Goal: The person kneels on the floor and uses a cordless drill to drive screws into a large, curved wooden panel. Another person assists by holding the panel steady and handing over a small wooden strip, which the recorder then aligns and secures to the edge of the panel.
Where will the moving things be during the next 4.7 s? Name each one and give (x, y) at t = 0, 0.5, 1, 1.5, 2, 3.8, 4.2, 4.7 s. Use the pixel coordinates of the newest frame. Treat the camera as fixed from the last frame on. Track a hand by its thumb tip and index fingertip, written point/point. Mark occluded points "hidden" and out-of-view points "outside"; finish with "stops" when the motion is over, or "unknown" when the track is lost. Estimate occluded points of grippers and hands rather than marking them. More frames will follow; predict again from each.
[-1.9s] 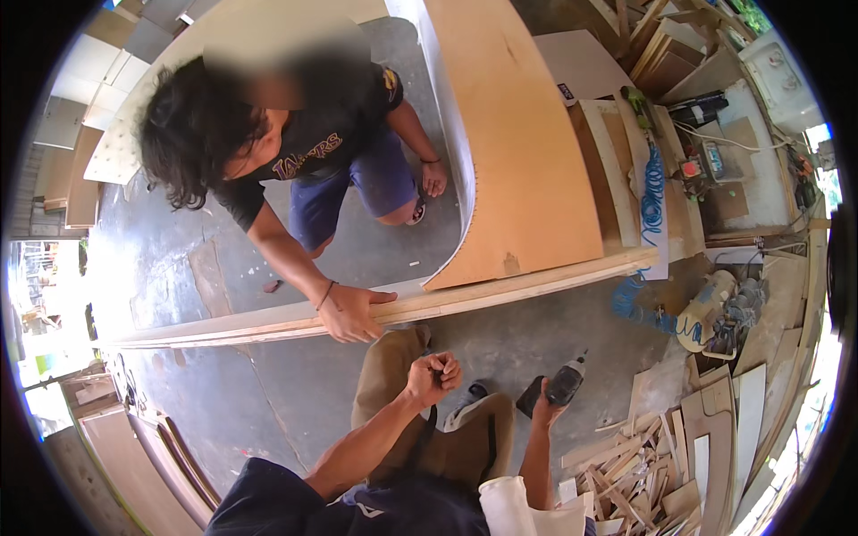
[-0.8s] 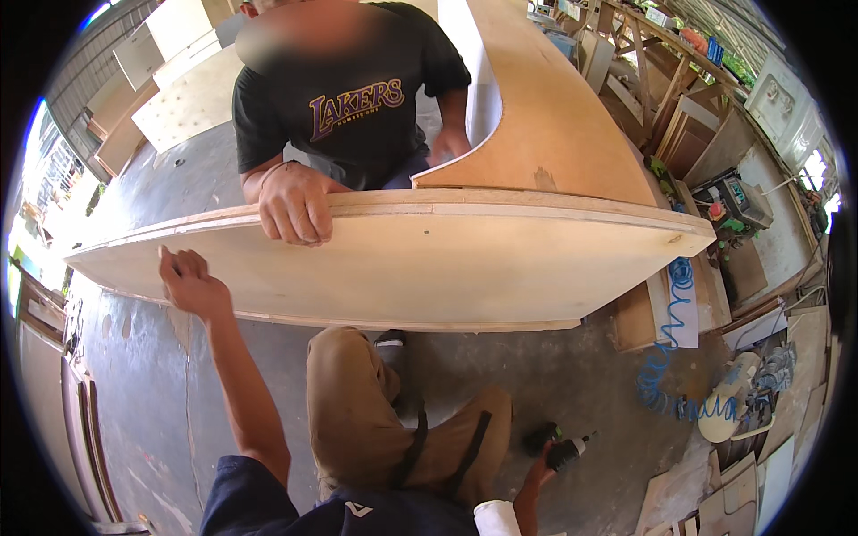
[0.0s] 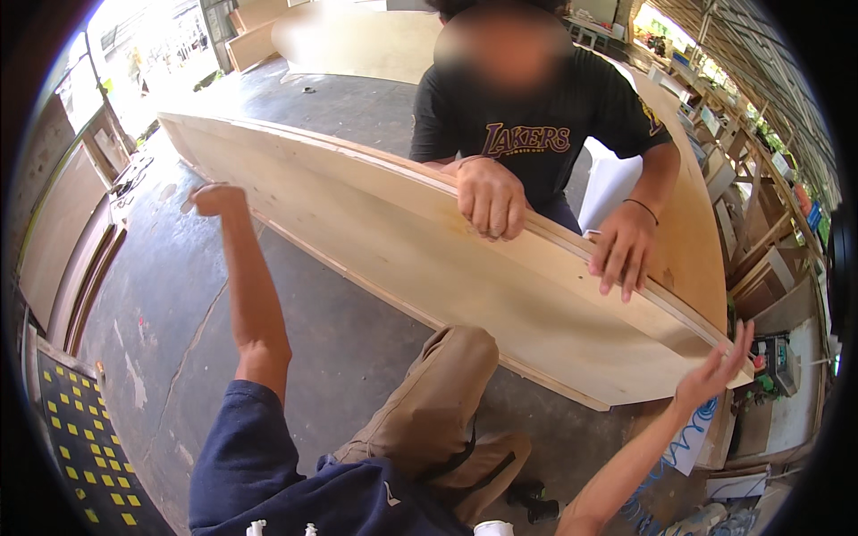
long pale plywood panel: (422, 255) (455, 261) (445, 268) (523, 293) stops
curved orange-brown plywood panel: (686, 221) (686, 221) (686, 221) (691, 208) (698, 224) (710, 231) (702, 222) (695, 206)
left hand: (194, 190)/(198, 181) (232, 179)/(243, 170) (240, 173)/(246, 168) (488, 166)/(465, 189) (638, 230)/(598, 220) (619, 219)/(558, 226) (621, 223)/(556, 229) (635, 230)/(573, 235)
right hand: (726, 342)/(737, 320) (726, 343)/(730, 326) (708, 330)/(713, 312) (719, 277)/(727, 284) (710, 282)/(714, 294) (597, 292)/(607, 254) (595, 290)/(606, 256) (601, 296)/(619, 252)

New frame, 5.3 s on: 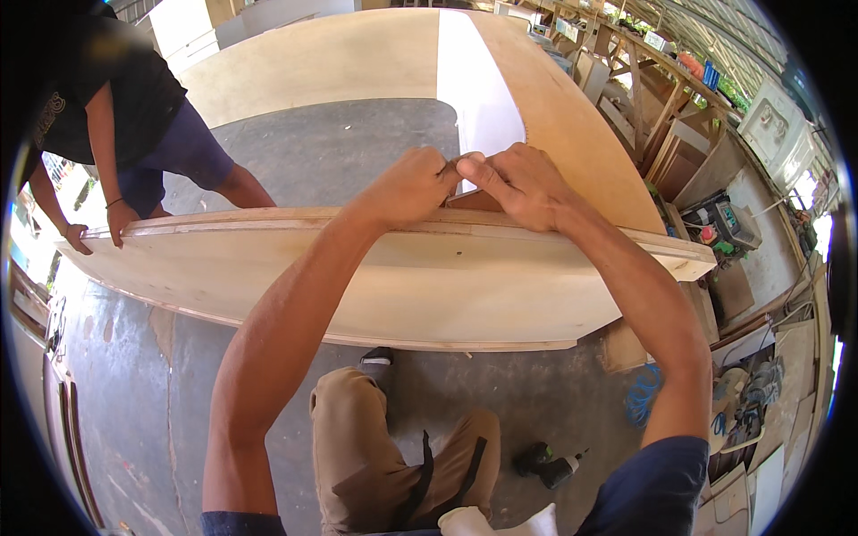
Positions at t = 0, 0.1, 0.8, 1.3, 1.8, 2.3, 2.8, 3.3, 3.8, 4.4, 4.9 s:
cordless drill: (550, 466) (550, 466) (550, 466) (550, 466) (555, 466) (558, 469) (562, 453) (552, 437) (546, 420) (532, 395) (525, 376)
curved orange-brown plywood panel: (566, 121) (569, 124) (645, 161) (707, 230) stops
handful of dark screws: hidden hidden hidden hidden (375, 266) (444, 365) (475, 342) (478, 325) (477, 324) (482, 316) hidden
single dark screw: hidden hidden hidden hidden hidden hidden hidden (501, 319) (499, 308) (503, 299) (496, 276)
left hand: (473, 161)/(436, 197) (472, 164)/(435, 197) (483, 155)/(417, 184) (474, 145)/(424, 189) (354, 191)/(379, 271) (451, 347)/(457, 354) (489, 318)/(490, 322) (496, 302)/(495, 305) (492, 297)/(494, 309) (502, 286)/(506, 303) (492, 268)/(502, 282)
right hand: (460, 168)/(492, 189) (460, 170)/(493, 191) (634, 427)/(627, 416) (512, 499)/(532, 492) (515, 457)/(547, 460) (542, 447)/(542, 448) (529, 426)/(536, 427) (487, 390)/(498, 385) (484, 382)/(492, 374) (479, 368)/(484, 369) (473, 352)/(479, 352)

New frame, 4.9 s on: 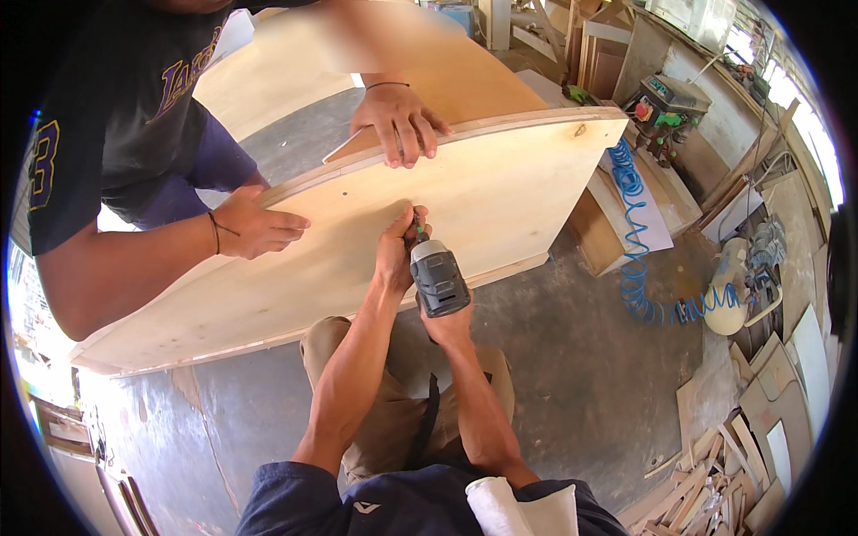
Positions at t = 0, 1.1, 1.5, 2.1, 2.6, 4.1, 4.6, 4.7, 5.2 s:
left hand: (407, 206)/(421, 215) (402, 208)/(411, 220) (408, 207)/(420, 220) (409, 205)/(420, 220) (366, 213)/(390, 225) (307, 154)/(305, 174) (303, 166)/(299, 183) (309, 154)/(303, 172) (347, 139)/(326, 157)

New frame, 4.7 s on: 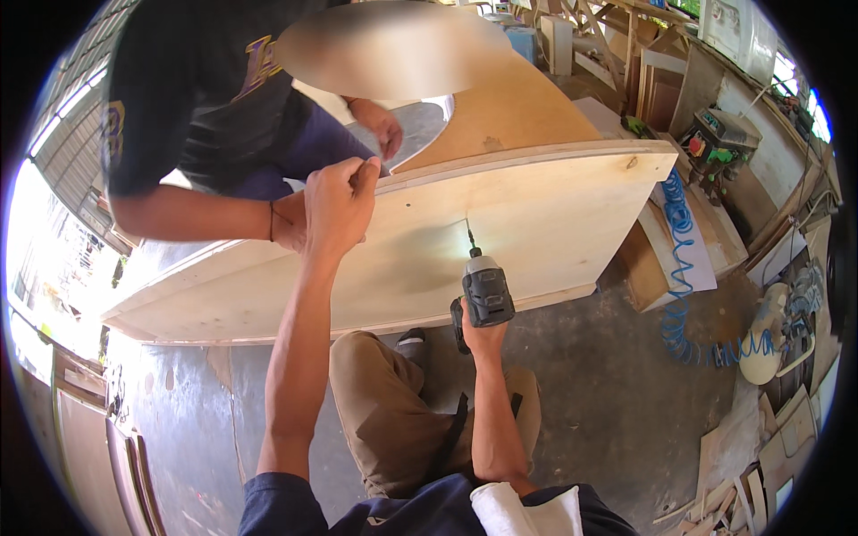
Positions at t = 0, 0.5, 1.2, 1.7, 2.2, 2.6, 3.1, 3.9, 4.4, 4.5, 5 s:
cordless drill: (487, 292) (483, 292) (484, 291) (485, 288) (491, 287) (488, 288) (486, 289) (487, 292) (488, 292) (491, 292) (591, 386)
long pale plywood panel: (383, 260) (383, 260) (383, 260) (383, 260) (390, 263) (390, 260) (391, 258) (389, 260) (390, 261) (396, 260) (411, 255)
left hand: (376, 163)/(368, 180) (412, 154)/(390, 168) (396, 161)/(379, 176) (401, 157)/(384, 170) stops
right hand: (465, 297)/(469, 291) (465, 295)/(468, 291) (466, 296)/(470, 293) (467, 294)/(472, 291) (472, 293)/(476, 289) (467, 291)/(472, 289) (465, 292)/(471, 291) (460, 293)/(469, 284) (466, 293)/(473, 287) (469, 297)/(477, 290) (576, 384)/(584, 380)

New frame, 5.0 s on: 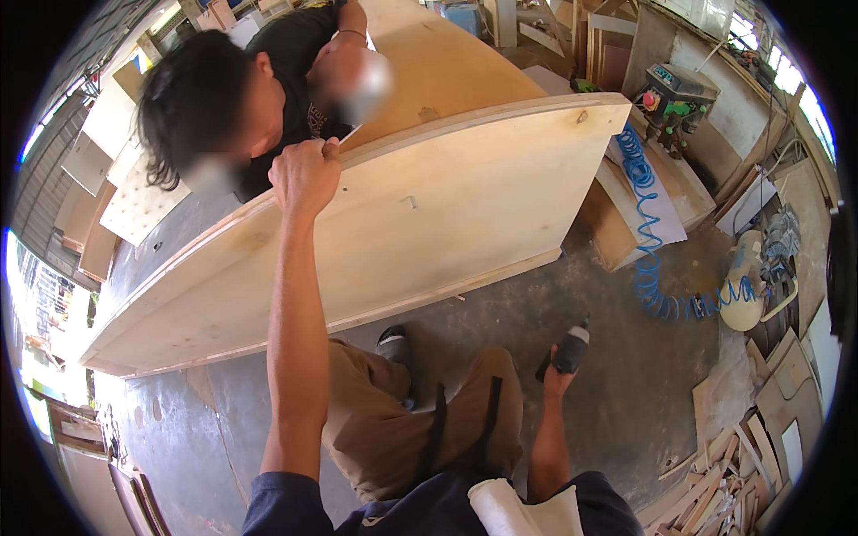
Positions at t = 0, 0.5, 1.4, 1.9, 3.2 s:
cordless drill: (568, 351) (573, 388) hidden hidden hidden
long pale plywood panel: (355, 241) (360, 221) (357, 260) (326, 259) (277, 136)
left hand: (333, 140)/(322, 156) (325, 150)/(316, 172) (344, 200)/(339, 220) (324, 233)/(309, 234) (464, 397)/(478, 400)
right hand: (552, 351)/(560, 346) (553, 395)/(565, 391) (651, 179)/(644, 196) (590, 155)/(592, 177) outside/(580, 8)

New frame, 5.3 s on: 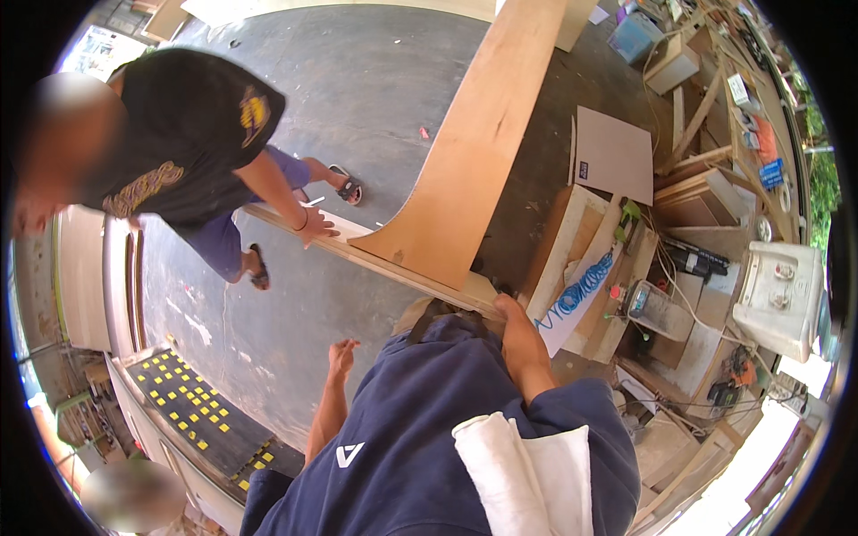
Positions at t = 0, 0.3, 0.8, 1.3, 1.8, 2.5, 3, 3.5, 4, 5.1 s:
long pale plywood panel: (351, 249) (345, 244) (340, 233) (344, 238) (314, 235) (313, 236) (315, 235) (318, 236) (314, 240) (324, 243)
left hand: (353, 342)/(358, 344) (356, 358)/(360, 359) (349, 319)/(354, 322) (363, 327)/(367, 331) (370, 321)/(376, 323) (364, 328)/(369, 331) (368, 329)/(372, 332) (369, 321)/(369, 325) (371, 322)/(370, 324) (372, 328)/(372, 332)

